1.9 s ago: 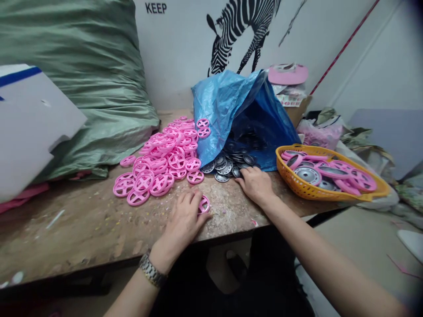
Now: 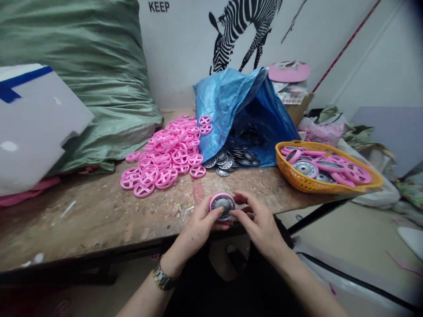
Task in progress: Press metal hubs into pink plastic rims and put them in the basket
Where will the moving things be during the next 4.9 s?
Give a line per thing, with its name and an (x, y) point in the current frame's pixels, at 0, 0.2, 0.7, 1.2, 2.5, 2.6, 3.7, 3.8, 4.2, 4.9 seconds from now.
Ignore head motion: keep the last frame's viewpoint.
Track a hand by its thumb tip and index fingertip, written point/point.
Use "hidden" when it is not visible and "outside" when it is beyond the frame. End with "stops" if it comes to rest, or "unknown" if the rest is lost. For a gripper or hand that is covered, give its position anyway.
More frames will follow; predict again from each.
pink plastic rim: (222, 206) (226, 208) (230, 205) (229, 207) (303, 147) hidden hidden hidden hidden hidden
round metal hub: (223, 208) (227, 210) (230, 206) (229, 207) (303, 146) hidden hidden hidden hidden hidden
left hand: (226, 207)/(226, 198) (227, 211)/(229, 201) (232, 214)/(229, 196) (232, 216)/(227, 193) (215, 201)/(211, 194) (213, 203)/(212, 198) (202, 175)/(196, 169) (202, 175)/(197, 170) (201, 174)/(197, 172) (204, 174)/(200, 166)
right hand: (234, 210)/(231, 197) (232, 210)/(228, 206) (233, 206)/(234, 206) (233, 213)/(234, 209) (306, 134)/(306, 134) (303, 139)/(299, 138) (220, 162)/(224, 153) (216, 163)/(220, 151) (219, 166)/(219, 158) (234, 164)/(231, 159)

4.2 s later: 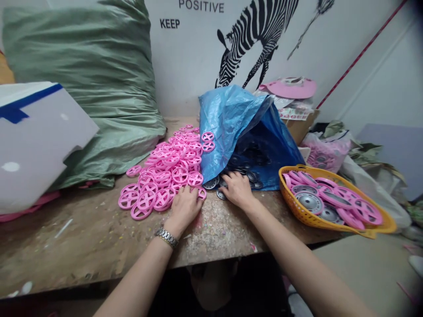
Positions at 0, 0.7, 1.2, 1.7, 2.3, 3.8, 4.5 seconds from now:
pink plastic rim: (200, 194) (202, 195) (207, 205) (216, 212) (219, 215) (227, 222) (230, 227)
round metal hub: hidden (235, 194) (240, 189) (221, 213) (221, 215) (228, 224) (230, 232)
left hand: (201, 197)/(198, 194) (205, 198)/(202, 188) (201, 200)/(209, 201) (210, 206)/(221, 206) (217, 211)/(225, 214) (231, 226)/(230, 216) (228, 227)/(232, 232)
right hand: (220, 188)/(222, 179) (237, 190)/(233, 184) (243, 191)/(241, 190) (227, 221)/(218, 213) (228, 226)/(220, 220) (235, 223)/(235, 224) (234, 229)/(231, 229)

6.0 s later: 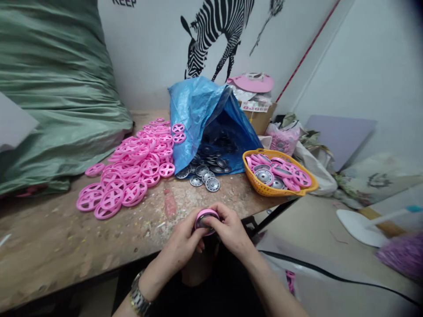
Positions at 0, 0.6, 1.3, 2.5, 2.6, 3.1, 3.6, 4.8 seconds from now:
pink plastic rim: (208, 221) (278, 158) (278, 156) hidden hidden hidden hidden hidden
round metal hub: (208, 223) (278, 158) (278, 155) hidden hidden hidden hidden hidden
pink plastic rim: (167, 170) (167, 170) (167, 170) (169, 169) (169, 170) (177, 182) (191, 199) (200, 206)
round metal hub: (212, 184) (212, 184) (212, 184) (217, 181) (218, 183) (217, 185) (205, 192) (201, 208)
left hand: (207, 227)/(210, 213) (190, 211)/(192, 203) (186, 208)/(190, 203) (170, 173)/(170, 170) (170, 173)/(170, 172) (176, 182)/(176, 187) (184, 209)/(191, 205) (198, 211)/(202, 207)
right hand: (205, 219)/(205, 219) (275, 153)/(274, 153) (275, 154)/(273, 151) (218, 183)/(216, 183) (219, 182)/(217, 184) (219, 183)/(221, 188) (208, 188)/(209, 193) (202, 205)/(201, 205)

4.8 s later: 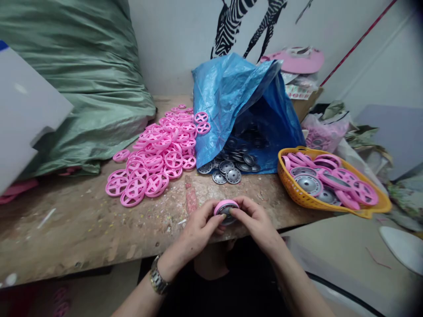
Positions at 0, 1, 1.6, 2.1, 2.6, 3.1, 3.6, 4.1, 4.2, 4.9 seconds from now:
pink plastic rim: (227, 210) (227, 209) (272, 188) (324, 157) (325, 163) stops
round metal hub: (227, 212) (227, 209) (271, 188) (324, 155) (325, 162) stops
pink plastic rim: (157, 184) (157, 184) (157, 184) (157, 184) (157, 184) (157, 184) (157, 184) (157, 184) (157, 184) (145, 188)
round metal hub: (233, 175) (233, 175) (233, 175) (233, 175) (233, 175) (233, 174) (238, 175) (215, 205) (220, 209) (227, 211)
left hand: (225, 216)/(227, 210) (227, 215)/(227, 205) (225, 213)/(223, 199) (221, 215)/(223, 210) (225, 215)/(228, 209) (217, 213)/(222, 208) (221, 204)/(220, 200) (219, 209)/(219, 210) (219, 216)/(221, 218) (158, 190)/(158, 195)
right hand: (229, 209)/(227, 208) (230, 211)/(228, 204) (276, 190)/(274, 180) (336, 154)/(333, 156) (255, 180)/(250, 174) (228, 182)/(235, 171) (240, 179)/(236, 176) (229, 210)/(223, 194) (226, 210)/(222, 197) (229, 210)/(231, 212)

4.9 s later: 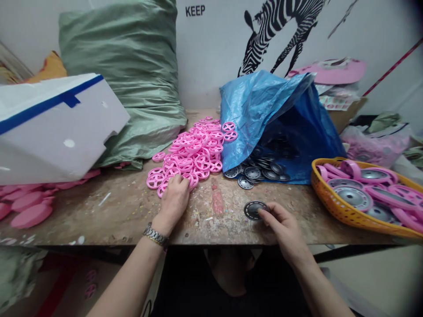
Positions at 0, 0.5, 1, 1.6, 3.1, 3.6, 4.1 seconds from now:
pink plastic rim: (178, 182) (227, 209) (232, 210) (245, 218) (272, 222) (390, 176) (391, 177)
round metal hub: (256, 210) (245, 205) (245, 209) (246, 221) (273, 222) (390, 174) (391, 175)
left hand: (190, 185)/(189, 189) (224, 221)/(232, 220) (230, 216)/(230, 209) (241, 224)/(246, 221) (253, 231)/(249, 208) (237, 223)/(239, 219) (227, 205)/(229, 199)
right hand: (258, 209)/(260, 214) (248, 202)/(248, 206) (247, 206)/(248, 207) (247, 220)/(248, 217) (274, 221)/(268, 219) (406, 167)/(403, 167) (316, 195)/(306, 191)

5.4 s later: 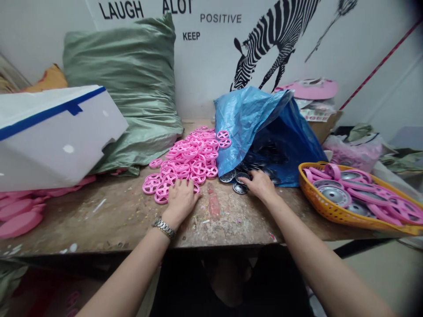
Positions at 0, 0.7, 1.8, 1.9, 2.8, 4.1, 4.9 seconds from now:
pink plastic rim: (192, 188) (206, 204) (236, 224) (235, 225) (239, 232) (259, 228) hidden
round metal hub: (244, 180) (245, 184) (235, 226) (235, 227) (239, 237) (258, 229) hidden
left hand: (199, 194)/(193, 184) (213, 204)/(202, 188) (226, 215)/(232, 212) (230, 222)/(235, 218) (238, 231)/(242, 236) (247, 235)/(245, 214) (227, 225)/(229, 217)
right hand: (240, 177)/(248, 176) (244, 182)/(249, 183) (234, 228)/(233, 223) (235, 229)/(233, 224) (241, 231)/(238, 236) (261, 225)/(258, 224) (327, 170)/(323, 166)

